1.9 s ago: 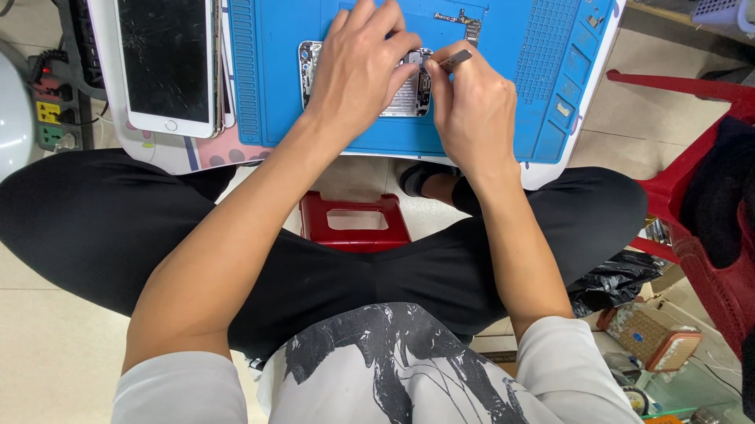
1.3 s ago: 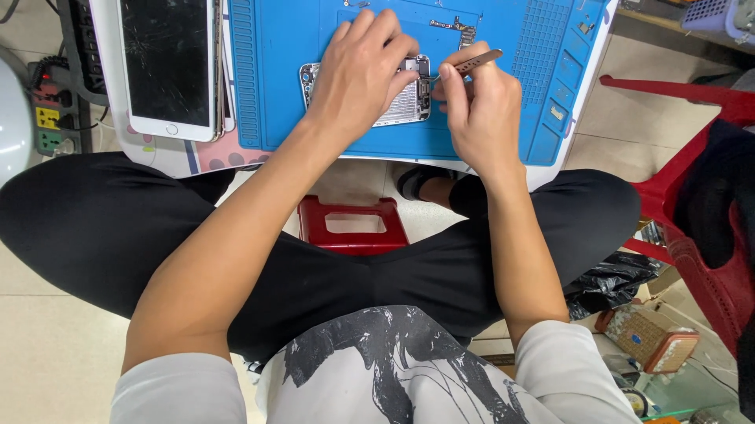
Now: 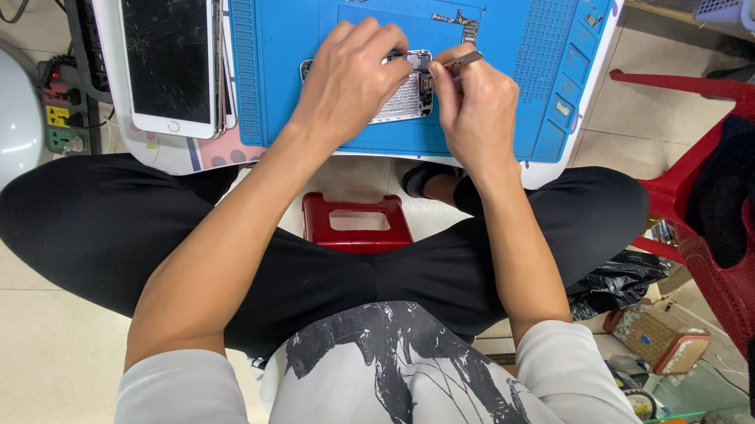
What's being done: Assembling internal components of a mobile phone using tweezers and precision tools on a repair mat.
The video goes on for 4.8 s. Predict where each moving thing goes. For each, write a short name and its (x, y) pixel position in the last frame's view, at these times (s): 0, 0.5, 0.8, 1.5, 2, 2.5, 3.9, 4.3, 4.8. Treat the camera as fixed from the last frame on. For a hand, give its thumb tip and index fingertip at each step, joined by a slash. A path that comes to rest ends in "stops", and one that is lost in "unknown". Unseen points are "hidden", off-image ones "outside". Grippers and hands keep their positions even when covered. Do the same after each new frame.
left hand: (404, 58)/(393, 71) (389, 59)/(393, 76) (387, 59)/(391, 76) (385, 55)/(391, 73) (397, 57)/(406, 65) (389, 58)/(391, 83) (382, 58)/(383, 82) (393, 72)/(384, 79) (400, 61)/(384, 67)

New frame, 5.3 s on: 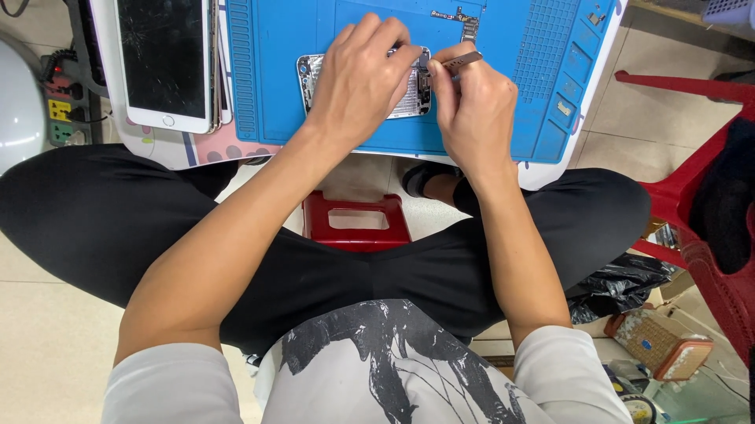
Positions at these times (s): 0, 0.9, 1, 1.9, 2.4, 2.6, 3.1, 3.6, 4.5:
metal tweezers: (455, 62) (434, 71) (433, 64) (439, 59) (441, 64) (462, 60) (515, 51) (471, 64) (468, 78)
left hand: (401, 56)/(410, 54) (408, 62)/(398, 59) (406, 61)/(396, 61) (398, 61)/(400, 61) (398, 61)/(410, 76) (401, 67)/(406, 77) (401, 64)/(413, 71) (401, 65)/(408, 69) (395, 59)/(399, 62)
right hand: (439, 62)/(437, 71) (423, 73)/(423, 63) (423, 68)/(423, 60) (423, 66)/(424, 59) (427, 66)/(430, 62) (470, 58)/(457, 42) (497, 46)/(495, 50) (469, 57)/(453, 55) (450, 65)/(447, 74)

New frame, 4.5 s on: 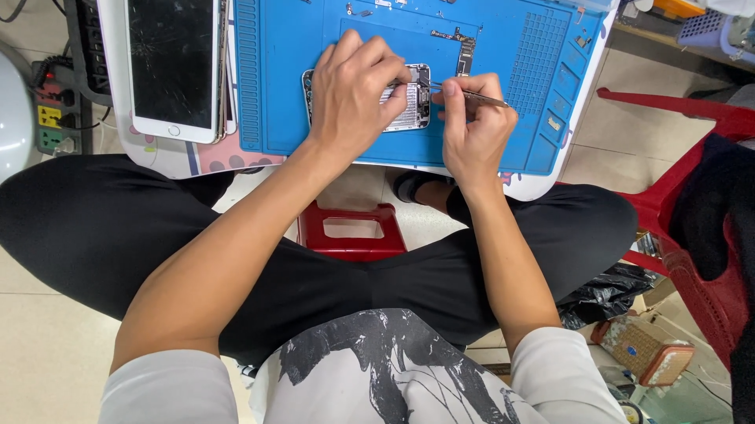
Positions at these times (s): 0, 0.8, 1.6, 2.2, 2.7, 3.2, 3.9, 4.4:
metal tweezers: (467, 95) (456, 90) (457, 90) (468, 93) (468, 93) (477, 87) (479, 85) (476, 109)
left hand: (397, 75)/(401, 79) (400, 75)/(402, 76) (401, 77)/(401, 73) (411, 74)/(405, 72) (412, 73)/(407, 73) (417, 78)/(414, 68) (417, 77)/(413, 81) (418, 80)/(413, 77)
right hand: (450, 83)/(447, 91) (442, 79)/(439, 85) (443, 78)/(435, 89) (455, 82)/(442, 102) (454, 82)/(443, 97) (461, 76)/(445, 92) (460, 74)/(448, 88) (450, 100)/(452, 93)

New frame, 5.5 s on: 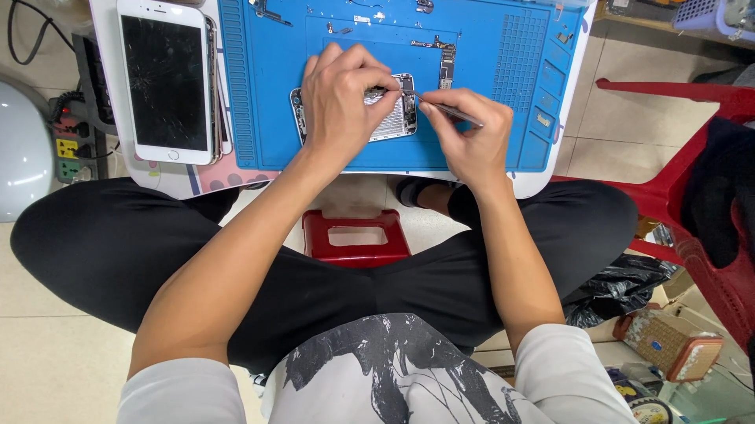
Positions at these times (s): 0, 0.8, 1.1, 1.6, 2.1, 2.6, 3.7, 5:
metal tweezers: (451, 110) (447, 105) (446, 104) (445, 105) (456, 100) (452, 102) (451, 104) (481, 136)
left hand: (401, 85)/(397, 86) (401, 85)/(397, 85) (403, 89)/(396, 85) (402, 89)/(397, 84) (403, 89)/(395, 83) (401, 86)/(394, 85) (402, 88)/(399, 63) (398, 88)/(402, 72)
right hand: (424, 102)/(423, 99) (424, 99)/(423, 95) (422, 99)/(423, 94) (422, 99)/(421, 94) (438, 96)/(436, 93) (429, 98)/(429, 99) (429, 99)/(431, 100) (512, 101)/(498, 85)

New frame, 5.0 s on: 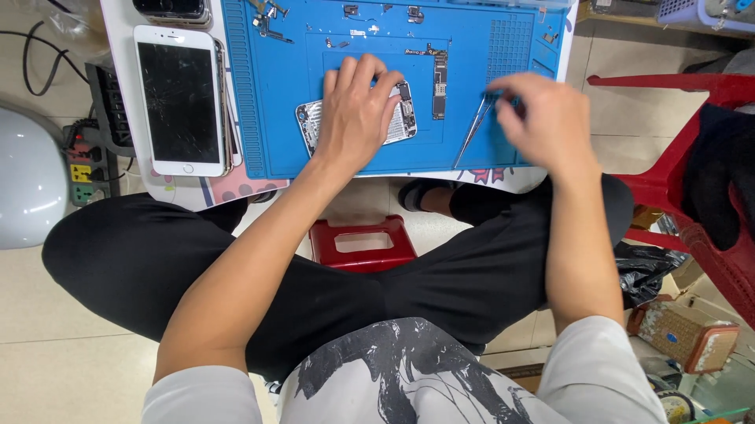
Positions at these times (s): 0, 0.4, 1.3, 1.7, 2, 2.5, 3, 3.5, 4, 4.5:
silver precision screwdriver: hidden hidden (457, 86) (456, 69) (438, 78) (434, 80) (422, 91) (411, 98) (403, 94) (402, 94)
right hand: (504, 100)/(489, 86) outside (455, 78)/(458, 82) (446, 69)/(441, 70) (427, 80)/(424, 79) (421, 83)/(420, 83) (404, 90)/(410, 91) (394, 85)/(420, 97) (418, 80)/(405, 70) (418, 76)/(407, 71)

